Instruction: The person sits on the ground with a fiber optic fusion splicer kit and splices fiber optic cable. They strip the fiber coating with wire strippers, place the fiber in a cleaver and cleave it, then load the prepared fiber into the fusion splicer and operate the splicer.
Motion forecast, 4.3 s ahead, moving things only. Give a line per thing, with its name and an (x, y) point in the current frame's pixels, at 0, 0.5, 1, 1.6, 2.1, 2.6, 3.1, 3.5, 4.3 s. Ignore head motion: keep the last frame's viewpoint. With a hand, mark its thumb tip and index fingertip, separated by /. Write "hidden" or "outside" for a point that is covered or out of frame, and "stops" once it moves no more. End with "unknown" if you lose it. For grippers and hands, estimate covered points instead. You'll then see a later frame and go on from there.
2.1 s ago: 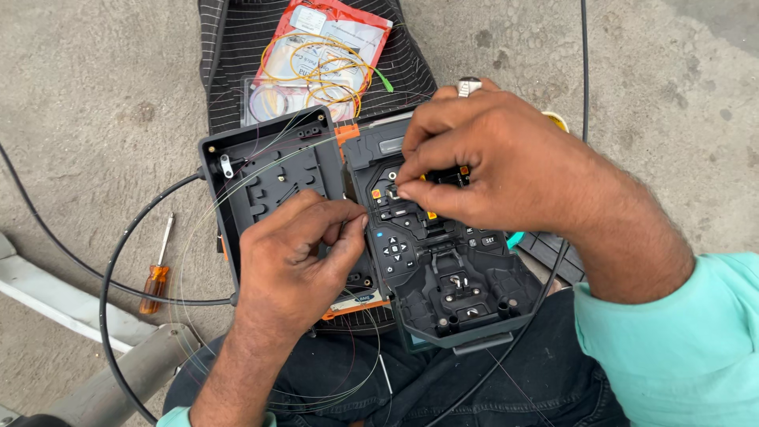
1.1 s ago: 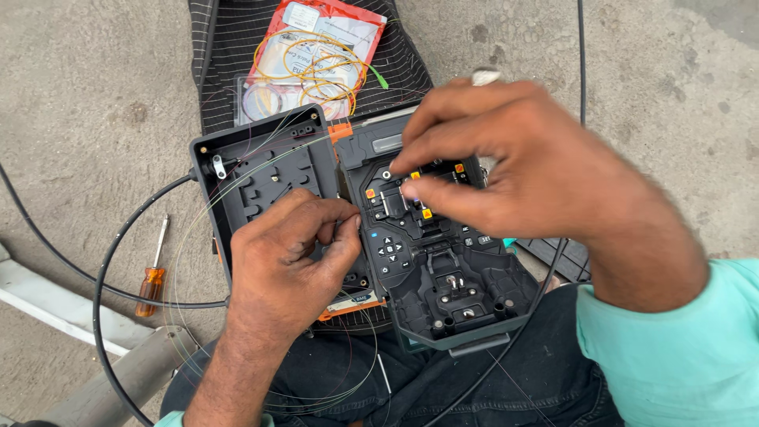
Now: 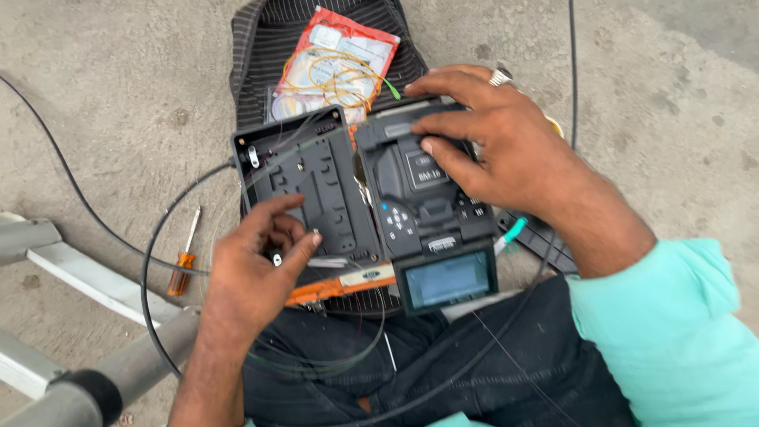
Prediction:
black fusion splicer wind cover: (421, 172) (425, 166) (425, 166) (425, 166) (425, 166) (425, 166) (426, 167) (424, 160) (445, 250)
left hand: (316, 240)/(297, 197) outside outside outside outside outside outside outside (346, 279)/(327, 244)
right hand: (429, 150)/(414, 127) (588, 384)/(582, 349) outside outside outside outside (428, 206)/(417, 146) (416, 198)/(407, 130) (448, 300)/(420, 228)

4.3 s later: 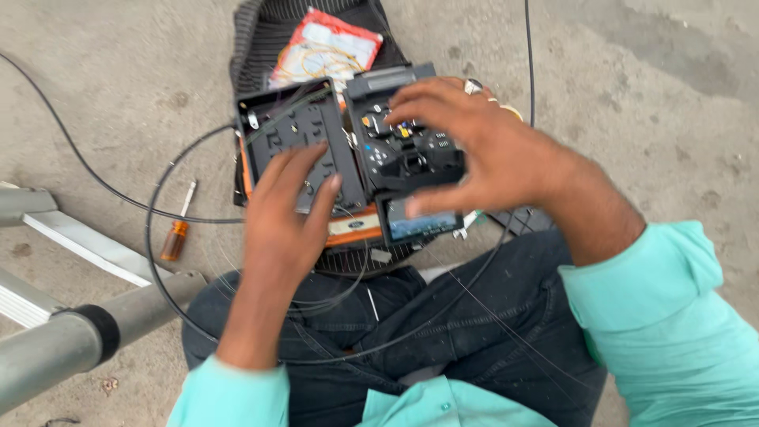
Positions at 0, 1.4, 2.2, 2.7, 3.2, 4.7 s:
green-handled wire strippers: hidden (598, 351) (535, 387) (540, 395) (640, 369) (594, 320)
thin optical fiber strand: hidden (483, 373) (499, 388) (515, 403) (513, 412) (380, 375)
left hand: (337, 185)/(321, 156) (470, 381)/(466, 382) (488, 397)/(479, 399) (505, 412)/(492, 424) (501, 420)/(491, 425) (374, 377)/(373, 364)
right hand: (417, 193)/(395, 128) (580, 369)/(564, 329) (507, 405)/(496, 373) (509, 393)/(510, 374) (565, 398)/(596, 361) (596, 293)/(623, 290)

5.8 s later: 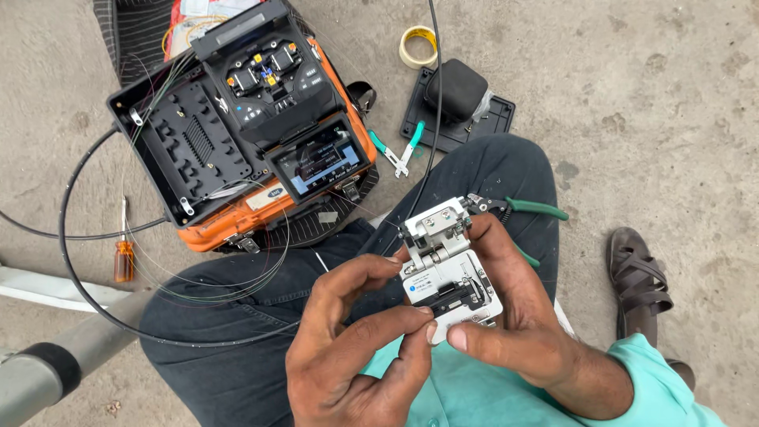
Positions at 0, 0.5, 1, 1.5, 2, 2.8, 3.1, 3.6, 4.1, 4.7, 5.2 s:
silver fiber cleaver: (448, 275) (452, 281) (456, 278) (441, 279) (437, 284) (439, 281) (442, 279) (439, 289) (450, 304) (453, 275) (482, 253)
thin optical fiber strand: (432, 313) (434, 313) (417, 317) (407, 309) (409, 315) hidden hidden hidden hidden (414, 314) (411, 313)
left hand: (427, 332)/(424, 313) (426, 332)/(426, 315) (425, 338)/(398, 297) (406, 319)/(389, 284) (401, 329)/(406, 294) (458, 371)/(435, 292) (464, 365)/(441, 295) (448, 340)/(426, 282) (462, 353)/(439, 266) (419, 341)/(402, 290) (398, 320)/(391, 311)
right hand: (460, 329)/(441, 231) (468, 332)/(456, 238) (465, 302)/(453, 234) (459, 336)/(440, 236) (453, 346)/(437, 245) (465, 343)/(434, 230) (476, 343)/(439, 232) (469, 362)/(441, 211) (417, 365)/(433, 225) (473, 325)/(435, 231) (494, 303)/(468, 208)

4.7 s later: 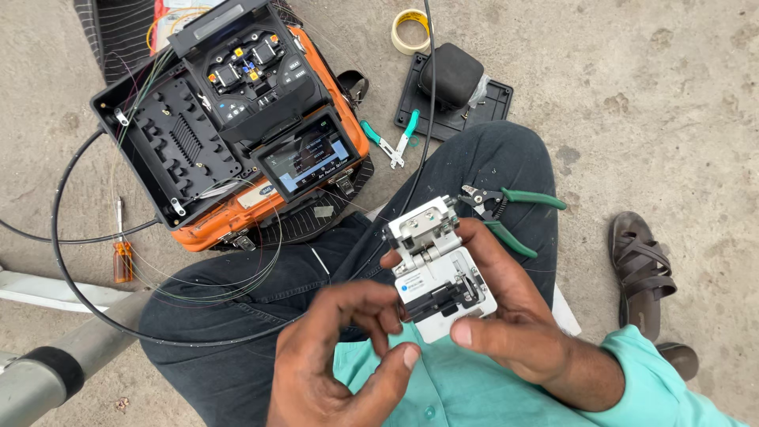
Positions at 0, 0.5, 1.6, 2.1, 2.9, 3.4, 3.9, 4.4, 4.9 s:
silver fiber cleaver: (441, 275) (470, 254) (575, 140) stops
black fusion splicer wind cover: (273, 111) (273, 111) (273, 111) (273, 111) (273, 111) (273, 111) (273, 111) (264, 113) (245, 62)
thin optical fiber strand: (403, 316) (401, 314) (181, 89) (164, 103) (205, 85) (202, 83) (201, 82) (196, 81) (194, 87)
left hand: (409, 343)/(391, 291) (388, 321)/(381, 312) (174, 103)/(169, 98) (153, 114)/(144, 104) (204, 98)/(196, 88) (202, 96)/(193, 85) (201, 96)/(191, 83) (197, 97)/(187, 80) (196, 99)/(187, 85)
right hand: (462, 327)/(425, 228) (484, 304)/(457, 205) (521, 64)/(547, 80) (225, 81)/(215, 64) (212, 51)/(203, 40) (213, 52)/(204, 41) (214, 54)/(204, 41) (249, 109)/(203, 53) (226, 41)/(211, 18)

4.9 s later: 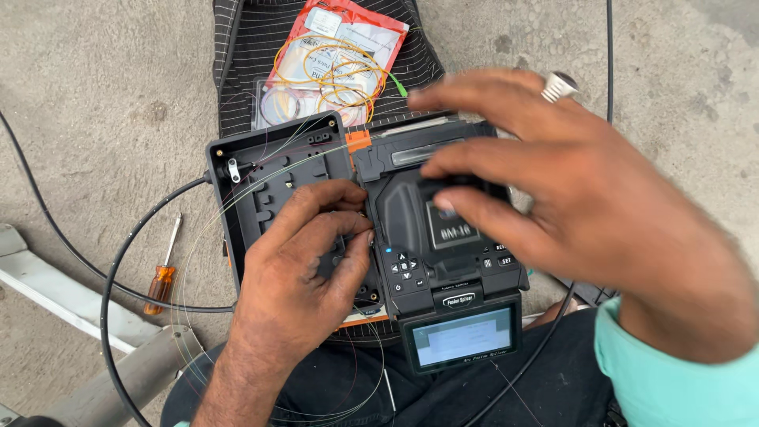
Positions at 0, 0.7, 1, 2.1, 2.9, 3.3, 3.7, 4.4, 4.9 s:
black fusion splicer wind cover: (448, 219) (445, 214) (445, 214) (445, 214) (445, 214) (445, 214) (445, 214) (439, 218) (466, 311)
left hand: (365, 242)/(364, 226) outside outside outside outside outside outside (343, 416)/(324, 376) (367, 253)/(358, 231)
right hand: (459, 219)/(451, 183) outside outside outside (540, 336)/(560, 269) (514, 357)/(542, 267) (513, 356)/(548, 262) (452, 275)/(451, 186) (468, 406)/(442, 322)

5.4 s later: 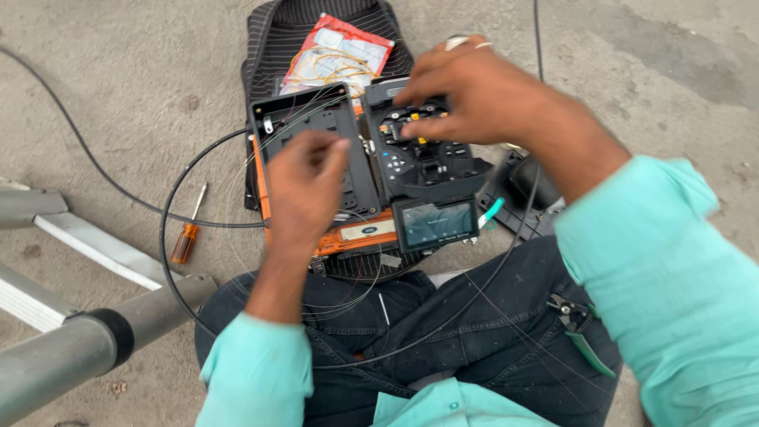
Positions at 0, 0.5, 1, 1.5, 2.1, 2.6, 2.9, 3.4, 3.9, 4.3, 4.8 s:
green-handled wire strippers: (579, 326) (590, 326) (561, 404) (571, 406) (572, 413) (635, 380) (703, 421) (683, 347) (714, 348) stops
silver fiber cleaver: (648, 282) (648, 282) (648, 282) (648, 282) (648, 282) (648, 282) (648, 282) (648, 282) (637, 282) (679, 289) (647, 345)
thin optical fiber strand: (345, 138) (444, 355) (532, 411) (536, 405) (543, 414) outside outside (465, 388) (358, 359) (407, 366) (643, 412)
left hand: (344, 145)/(340, 146) (425, 362)/(425, 353) (520, 416)/(510, 414) (523, 416)/(515, 415) (531, 422)/(522, 423) outside outside (447, 392)/(441, 386) (373, 345)/(367, 341) (405, 359)/(400, 350) (618, 418)/(625, 404)
right hand: (420, 133)/(415, 107) (589, 364)/(602, 301) outside/(516, 396) (538, 424)/(524, 394) (530, 411)/(536, 395) (573, 390)/(584, 367) outside/(645, 402) (614, 327)/(658, 312) (606, 284)/(652, 283) (644, 294)/(680, 281) (666, 375)/(653, 304)

